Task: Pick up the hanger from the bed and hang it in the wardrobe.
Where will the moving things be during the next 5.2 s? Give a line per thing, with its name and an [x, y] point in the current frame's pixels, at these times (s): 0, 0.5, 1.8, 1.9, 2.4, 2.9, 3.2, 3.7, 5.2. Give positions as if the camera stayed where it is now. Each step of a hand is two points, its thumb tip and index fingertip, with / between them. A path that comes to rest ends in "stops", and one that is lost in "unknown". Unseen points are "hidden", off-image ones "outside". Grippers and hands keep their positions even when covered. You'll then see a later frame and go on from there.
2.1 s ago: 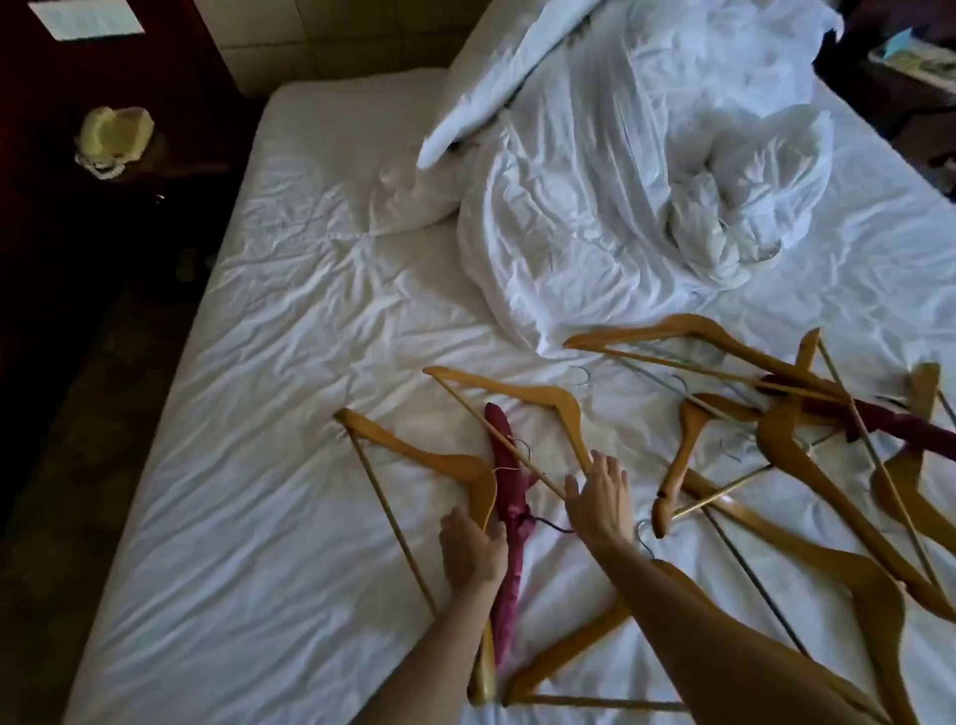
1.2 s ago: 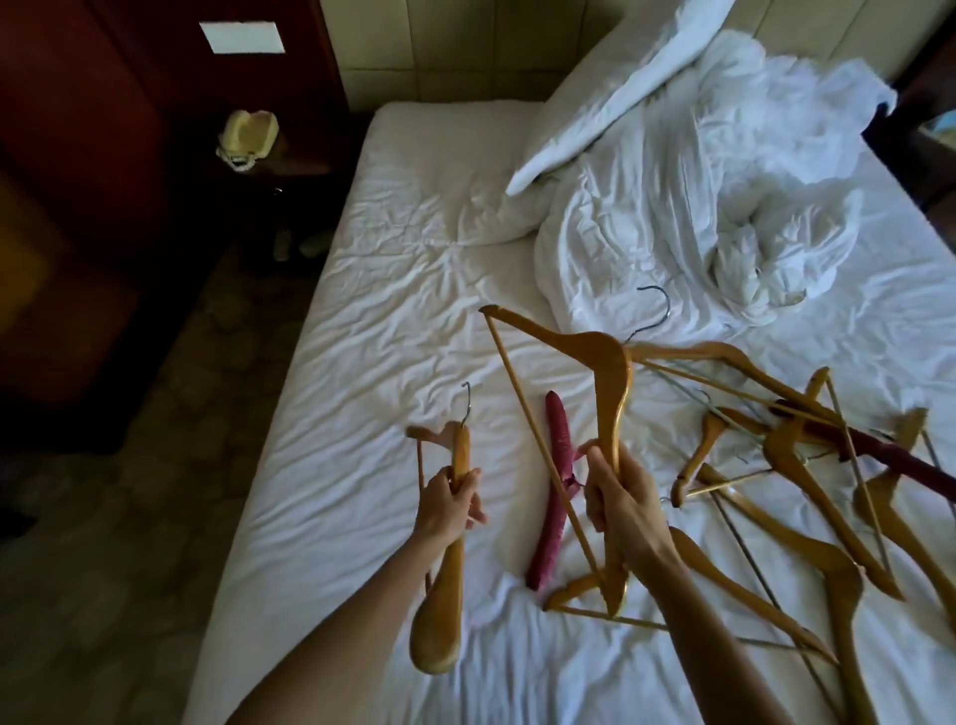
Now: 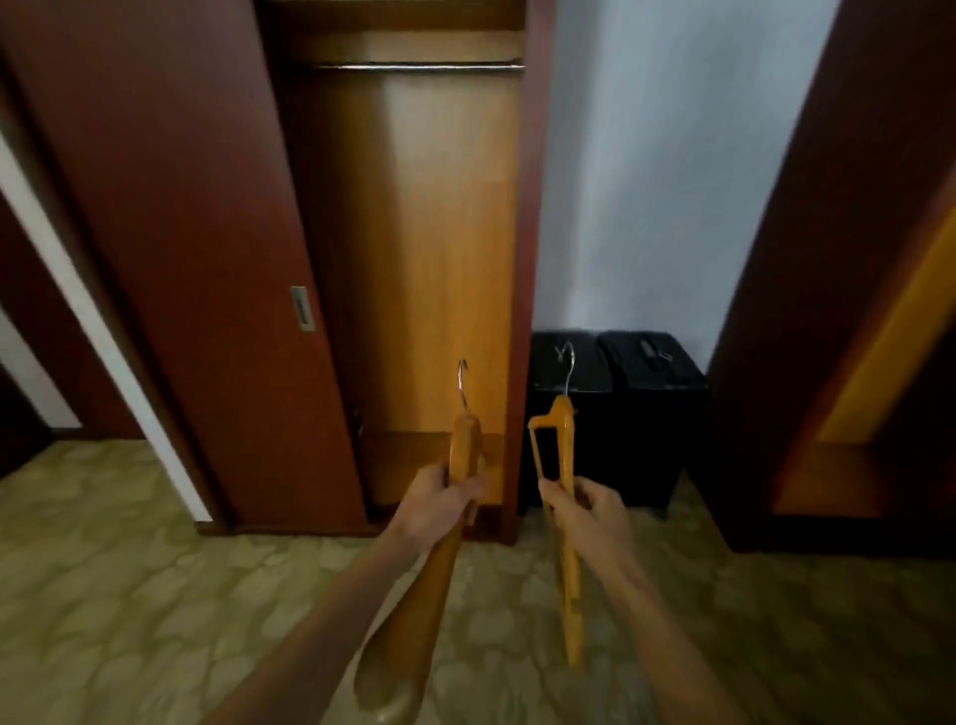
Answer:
wide-shouldered wooden hanger: [445, 523] [352, 374] [458, 122] [464, 120] [480, 132] [484, 140] [482, 130] hidden hidden
slim light wooden hanger: [563, 493] [415, 356] [480, 108] [483, 107] [492, 118] [492, 131] [486, 120] hidden hidden
left hand: [489, 480]/[483, 503] [385, 341]/[379, 355] [473, 89]/[473, 106] [478, 89]/[479, 105] [491, 98]/[494, 115] [488, 117]/[492, 124] [475, 186]/[475, 186] [470, 373]/[468, 373] outside
right hand: [541, 482]/[541, 501] [404, 341]/[407, 357] [474, 86]/[471, 101] [476, 85]/[471, 100] [487, 100]/[482, 114] [492, 127]/[495, 130] [487, 174]/[481, 178] [483, 370]/[476, 370] outside

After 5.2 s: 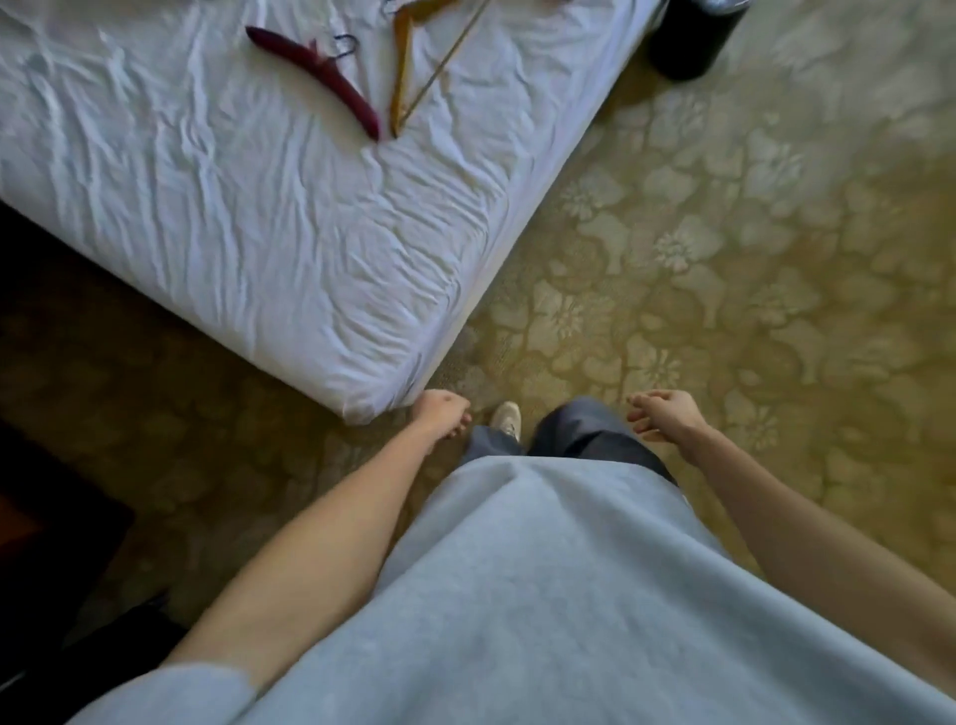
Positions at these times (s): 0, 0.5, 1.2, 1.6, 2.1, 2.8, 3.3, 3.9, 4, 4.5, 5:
wide-shouldered wooden hanger: hidden outside outside outside outside outside outside outside outside outside [683, 241]
slim brown wooden hanger: hidden outside outside outside outside outside outside outside outside outside [539, 224]
left hand: [464, 408]/[469, 420] [571, 146]/[577, 154] [527, 19]/[534, 30] outside outside outside outside outside outside outside [633, 224]/[654, 230]
right hand: [637, 402]/[631, 408] [746, 252]/[738, 264] outside outside outside outside outside outside outside outside [613, 199]/[594, 208]

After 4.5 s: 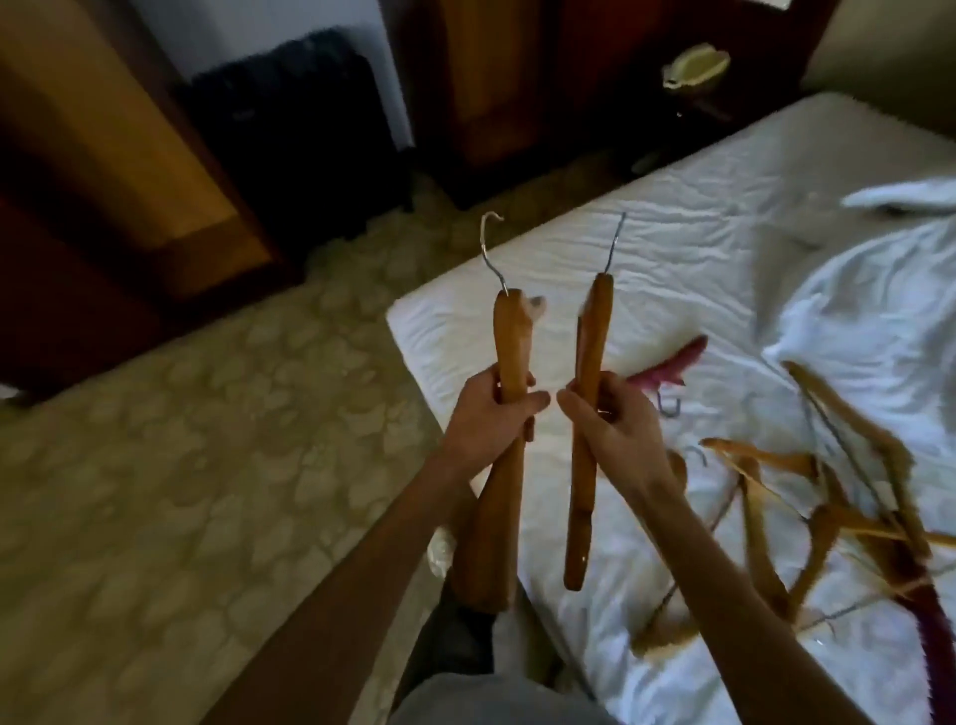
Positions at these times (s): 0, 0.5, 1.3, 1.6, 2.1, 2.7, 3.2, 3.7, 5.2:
wide-shouldered wooden hanger: [508, 426] [158, 316] [25, 165] outside outside outside outside outside hidden
slim brown wooden hanger: [587, 411] [203, 268] [41, 117] [3, 79] outside outside outside outside hidden
left hand: [544, 388]/[535, 386] [161, 273]/[152, 281] [28, 135]/[28, 140] outside outside outside outside outside [108, 194]/[102, 195]
right hand: [560, 391]/[563, 397] [168, 261]/[179, 262] [16, 112]/[23, 113] outside outside outside outside outside [96, 208]/[96, 213]

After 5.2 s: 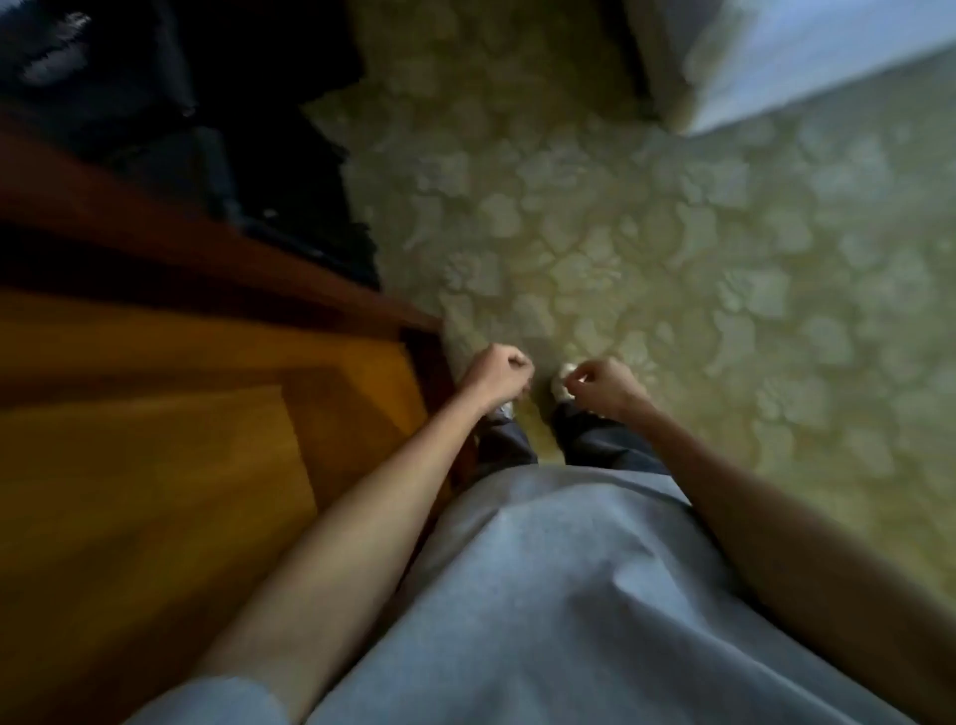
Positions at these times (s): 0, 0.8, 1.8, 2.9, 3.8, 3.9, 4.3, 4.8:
left hand: [527, 371]/[531, 381] [716, 274]/[727, 284] outside outside outside outside outside outside
right hand: [569, 386]/[568, 396] [876, 314]/[860, 317] outside outside outside outside outside outside

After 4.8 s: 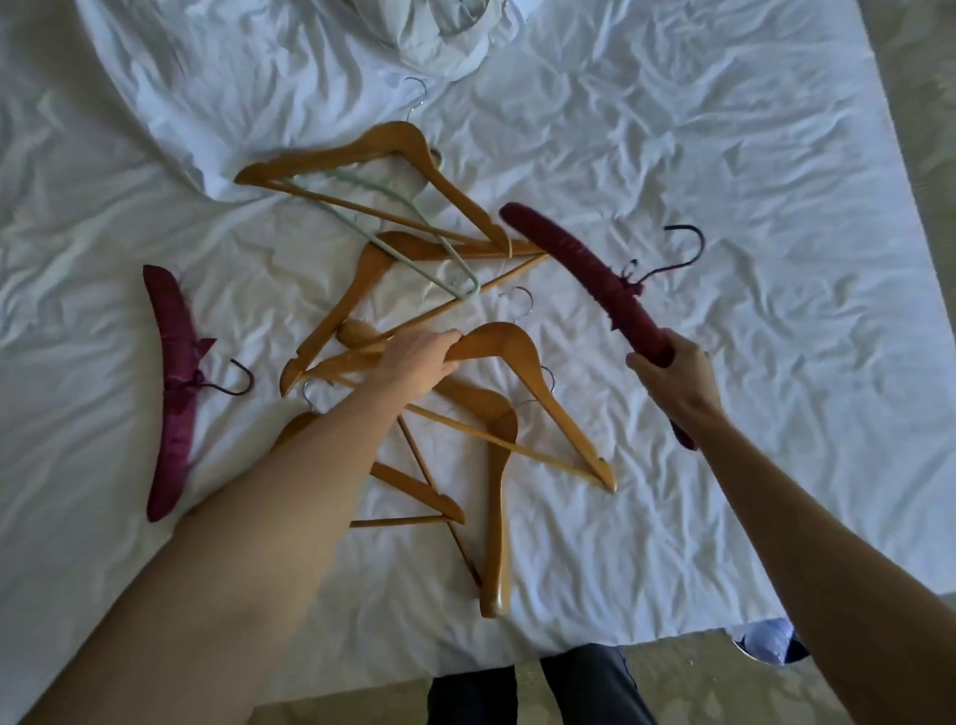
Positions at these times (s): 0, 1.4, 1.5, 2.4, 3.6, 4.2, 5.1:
notched wooden hanger: [485, 374] [345, 600] [289, 644] outside hidden hidden hidden
burgundy padded hanger: [615, 299] [475, 436] [412, 493] hidden hidden hidden hidden
left hand: [458, 358]/[457, 331] [328, 548]/[344, 600] [272, 606]/[291, 648] unknown
right hand: [634, 361]/[640, 354] [472, 642]/[481, 585] outside/[423, 633] unknown

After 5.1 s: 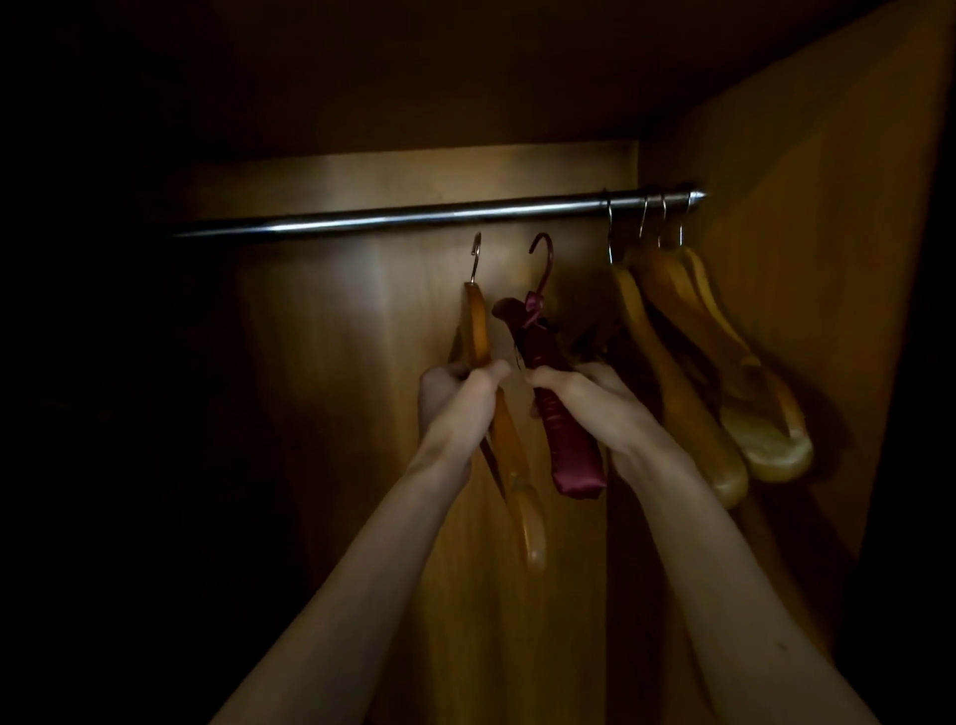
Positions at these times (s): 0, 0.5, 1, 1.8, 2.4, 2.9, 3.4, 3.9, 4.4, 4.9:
notched wooden hanger: [497, 419] [551, 348] [590, 363] [562, 417] hidden hidden hidden hidden hidden hidden
burgundy padded hanger: [553, 389] [591, 324] [627, 333] hidden hidden hidden hidden hidden hidden hidden
left hand: [502, 357]/[510, 372] [555, 288]/[561, 305] [589, 302]/[596, 324] [523, 521]/[536, 500] outside unknown
right hand: [523, 369]/[524, 386] [562, 285]/[564, 307] [586, 300]/[588, 318] [586, 663]/[571, 650] outside unknown

